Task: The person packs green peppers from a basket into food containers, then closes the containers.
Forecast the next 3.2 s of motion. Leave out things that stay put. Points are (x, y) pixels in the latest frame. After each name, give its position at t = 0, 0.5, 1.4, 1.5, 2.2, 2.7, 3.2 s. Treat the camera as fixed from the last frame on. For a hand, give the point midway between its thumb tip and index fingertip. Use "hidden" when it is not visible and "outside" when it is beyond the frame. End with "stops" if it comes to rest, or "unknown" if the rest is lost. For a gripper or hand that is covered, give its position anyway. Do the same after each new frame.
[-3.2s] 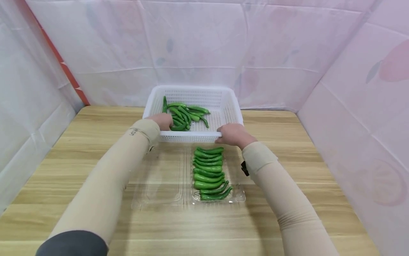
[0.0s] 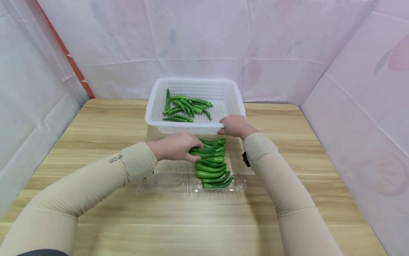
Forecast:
bunch of green peppers: (207, 151) (214, 165) (217, 176) stops
left hand: (206, 156) (217, 170) (220, 181) (220, 181) (220, 184) (211, 156) unknown

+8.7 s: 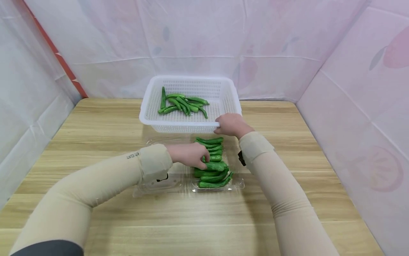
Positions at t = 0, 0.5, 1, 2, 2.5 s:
left hand: (213, 168) (211, 172) (215, 169) (214, 165) (204, 133)

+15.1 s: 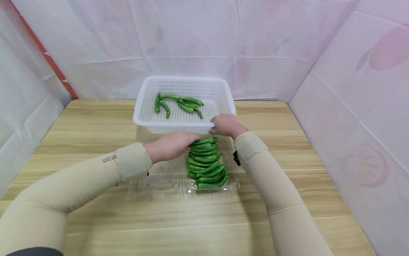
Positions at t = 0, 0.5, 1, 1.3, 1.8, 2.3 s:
bunch of green peppers: (203, 144) (207, 148) (208, 151) (208, 152) (208, 152) (204, 150)
left hand: (201, 145) (205, 151) (208, 156) (209, 157) (208, 153) (199, 122)

